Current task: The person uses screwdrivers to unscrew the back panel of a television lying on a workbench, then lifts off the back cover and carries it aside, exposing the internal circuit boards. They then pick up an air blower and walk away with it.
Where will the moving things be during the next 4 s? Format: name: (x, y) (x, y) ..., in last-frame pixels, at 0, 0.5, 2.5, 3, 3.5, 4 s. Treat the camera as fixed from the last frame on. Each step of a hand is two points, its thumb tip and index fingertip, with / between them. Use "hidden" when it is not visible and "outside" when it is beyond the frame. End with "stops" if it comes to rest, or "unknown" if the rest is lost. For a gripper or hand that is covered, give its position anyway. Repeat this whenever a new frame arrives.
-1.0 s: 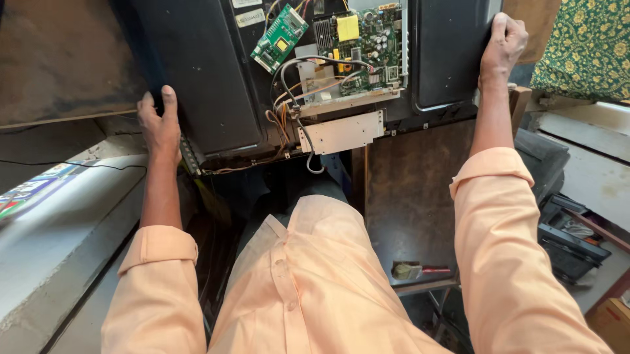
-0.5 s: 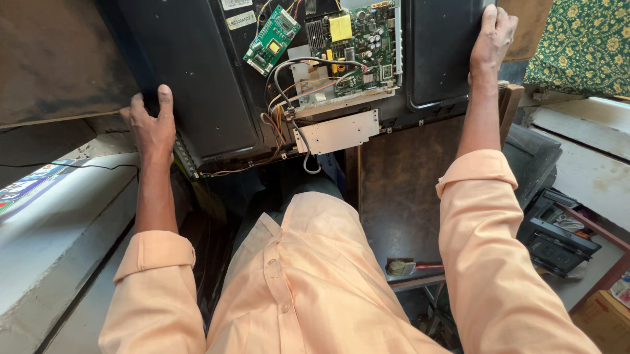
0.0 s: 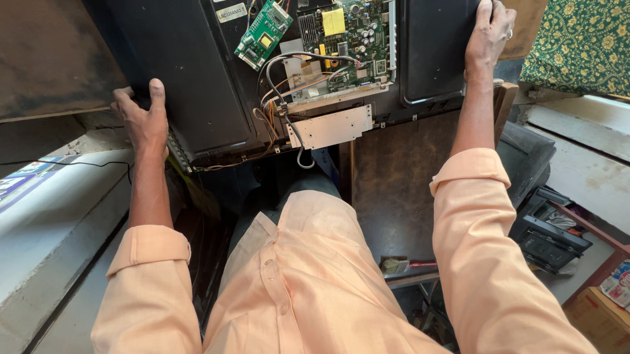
yellow air blower: hidden hidden hidden (102, 174) (219, 256) (257, 245)
left hand: (159, 59)/(130, 70) (157, 61)/(128, 73) (193, 239)/(165, 240) (186, 241)/(165, 236) (160, 280)/(165, 273) (136, 335)/(145, 328)

